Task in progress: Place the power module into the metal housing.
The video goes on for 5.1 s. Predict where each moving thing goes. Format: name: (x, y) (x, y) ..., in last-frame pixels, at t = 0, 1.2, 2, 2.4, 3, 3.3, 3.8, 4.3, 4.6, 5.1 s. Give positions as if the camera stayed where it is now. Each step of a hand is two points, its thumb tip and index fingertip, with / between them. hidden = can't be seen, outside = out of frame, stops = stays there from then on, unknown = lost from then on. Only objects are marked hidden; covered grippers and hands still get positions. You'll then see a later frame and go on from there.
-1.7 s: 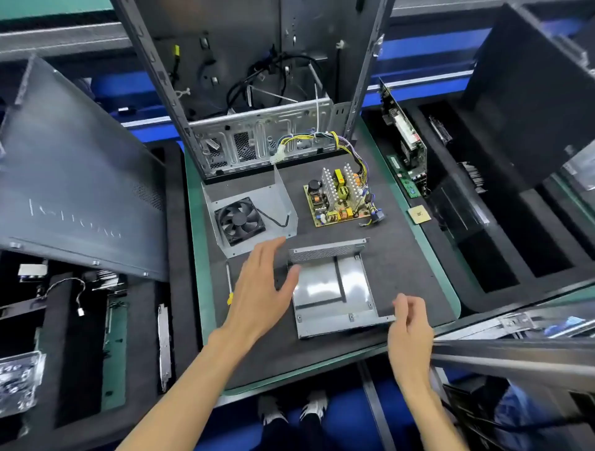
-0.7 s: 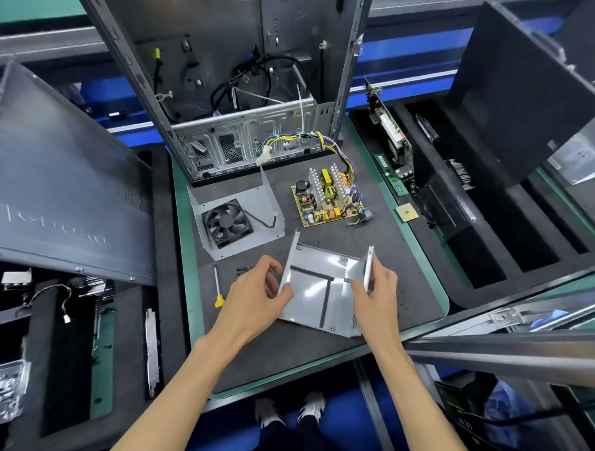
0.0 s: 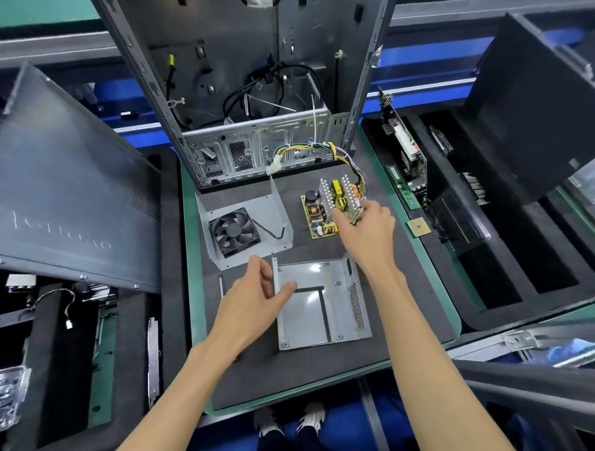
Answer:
grey metal housing tray: (321, 303) (321, 303) (320, 337) (320, 337) (320, 337) (320, 337) (320, 337) (330, 328) stops
power module circuit board with cables: (333, 208) (346, 185) (287, 259) (305, 278) (310, 296) (309, 287) (309, 294) (313, 295) stops
left hand: (292, 282)/(269, 279) (283, 291)/(279, 259) (213, 240)/(238, 252) (209, 249)/(224, 240) (222, 259)/(235, 253) (225, 251)/(237, 245) (240, 290)/(240, 288) (293, 256)/(291, 234) (332, 249)/(327, 235) (322, 254)/(331, 232)
right hand: (335, 209)/(361, 202) (345, 191)/(368, 151) (295, 273)/(284, 219) (316, 286)/(290, 241) (312, 299)/(289, 255) (315, 289)/(291, 251) (308, 296)/(294, 260) (353, 264)/(352, 252) (353, 264)/(347, 254) (354, 268)/(351, 257)

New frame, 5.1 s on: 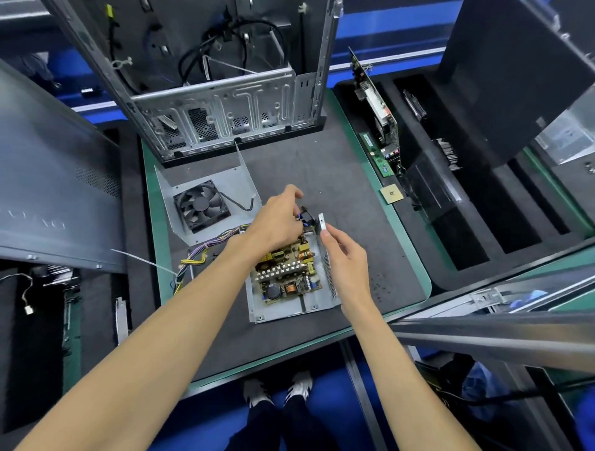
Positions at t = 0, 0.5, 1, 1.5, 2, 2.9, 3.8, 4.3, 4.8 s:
power module circuit board with cables: (285, 267) (286, 273) (287, 282) (287, 282) (288, 284) (288, 285) (285, 281) (290, 277) (289, 275)
left hand: (293, 223)/(302, 201) (315, 237)/(313, 225) (319, 240)/(315, 230) (318, 239)/(316, 227) (316, 239)/(315, 225) (315, 240)/(314, 225) (304, 234)/(305, 213) (292, 301)/(287, 226) (290, 291)/(272, 256)

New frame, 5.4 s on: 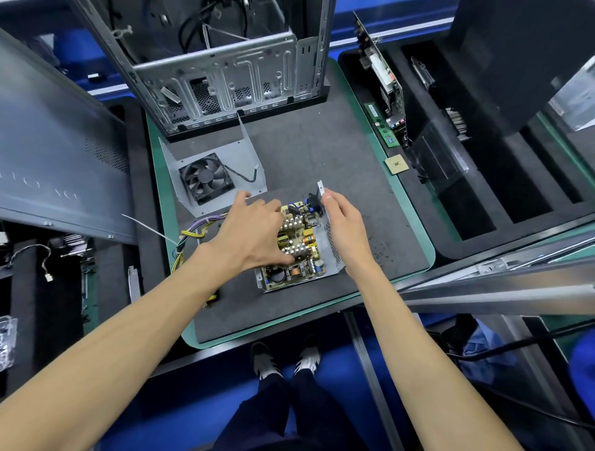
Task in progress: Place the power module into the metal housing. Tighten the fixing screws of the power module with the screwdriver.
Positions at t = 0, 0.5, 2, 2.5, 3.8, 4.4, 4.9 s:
grey metal housing tray: (309, 259) (309, 259) (301, 246) stops
yellow and black screwdriver: (213, 297) (213, 297) (197, 264) (193, 283) (286, 193) (293, 200) (303, 183)
small black screw: hidden hidden hidden hidden hidden (231, 180) (245, 170)
left hand: (296, 258)/(272, 229) (294, 258)/(274, 226) (210, 276)/(192, 282) (196, 263)/(189, 285) (211, 197)/(213, 198) (223, 183)/(231, 180) (236, 168)/(245, 171)
right hand: (325, 196)/(319, 189) (326, 196)/(319, 189) (193, 211)/(187, 218) (185, 234)/(199, 231) (290, 190)/(277, 188) (297, 197)/(283, 198) (307, 180)/(298, 179)

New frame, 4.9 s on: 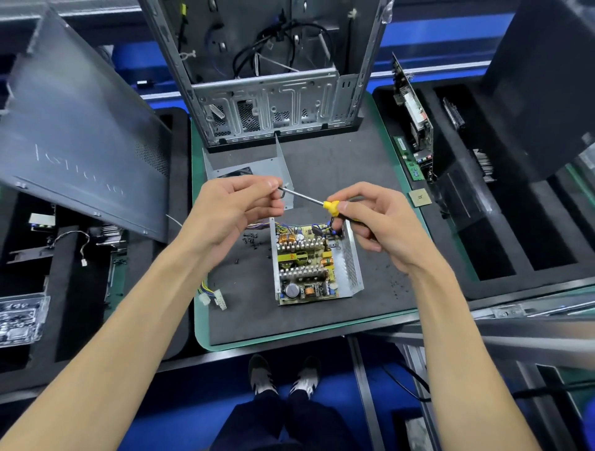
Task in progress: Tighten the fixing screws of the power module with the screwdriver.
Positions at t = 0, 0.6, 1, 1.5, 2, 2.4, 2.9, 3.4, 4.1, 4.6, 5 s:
yellow and black screwdriver: (335, 207) (373, 146) (376, 165) (369, 189) (367, 189) (354, 180) (335, 181) (331, 184) (327, 187) (329, 194) (325, 185)
small black screw: (282, 189) (316, 172) (323, 183) (320, 203) (319, 205) (317, 205) hidden hidden hidden hidden hidden
left hand: (274, 186)/(282, 189) (315, 178)/(318, 175) (314, 181)/(308, 176) (313, 250)/(307, 242) (307, 243)/(305, 246) (307, 242)/(306, 244) (306, 241)/(304, 244) (305, 241)/(302, 246) (307, 241)/(303, 247) (339, 186)/(327, 185) (339, 188)/(341, 177)
right hand: (338, 205)/(330, 203) (389, 137)/(387, 124) (387, 152)/(385, 148) (382, 178)/(379, 175) (384, 177)/(377, 172) (367, 164)/(363, 157) (331, 179)/(330, 171) (325, 184)/(325, 178) (314, 191)/(331, 196) (320, 204)/(329, 200) (326, 204)/(326, 195)

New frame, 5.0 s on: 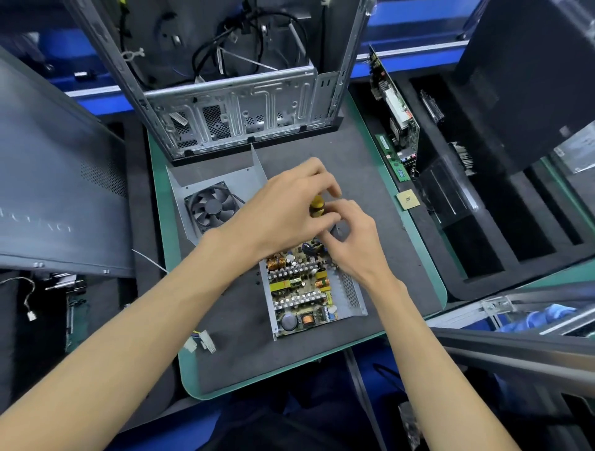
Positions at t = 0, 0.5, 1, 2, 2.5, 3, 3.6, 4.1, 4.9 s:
yellow and black screwdriver: (317, 206) (326, 213) (324, 210) (326, 210) (314, 189) (266, 223) (271, 216) (286, 214) (302, 212)
left hand: (335, 211)/(335, 197) (319, 213)/(342, 206) (333, 216)/(340, 201) (335, 213)/(327, 206) (254, 185)/(257, 196) (201, 251)/(216, 252) (237, 283)/(240, 285) (247, 280)/(247, 275) (224, 258)/(230, 261)
right hand: (319, 225)/(317, 214) (317, 224)/(319, 212) (316, 228)/(322, 218) (320, 231)/(320, 221) (322, 175)/(316, 180) (266, 200)/(262, 217) (274, 193)/(267, 207) (291, 192)/(285, 205) (306, 190)/(301, 204)

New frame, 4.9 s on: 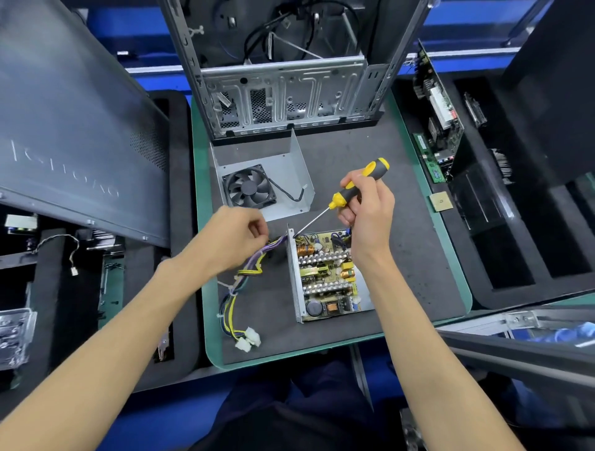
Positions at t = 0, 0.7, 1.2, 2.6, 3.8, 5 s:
grey metal housing tray: (337, 277) (337, 277) (337, 277) (341, 272) (337, 274) (349, 277)
yellow and black screwdriver: (342, 198) (367, 183) (378, 181) (365, 176) (358, 178) (421, 282)
small black screw: hidden (305, 202) (312, 195) (320, 204) (326, 207) (377, 309)
left hand: (257, 237)/(263, 240) (297, 207)/(306, 204) (304, 201)/(315, 197) (307, 252)/(301, 217) (314, 260)/(286, 224) (340, 308)/(342, 279)
right hand: (349, 178)/(342, 189) (380, 169)/(372, 175) (393, 168)/(381, 172) (377, 159)/(369, 166) (360, 163)/(356, 170) (420, 262)/(416, 276)

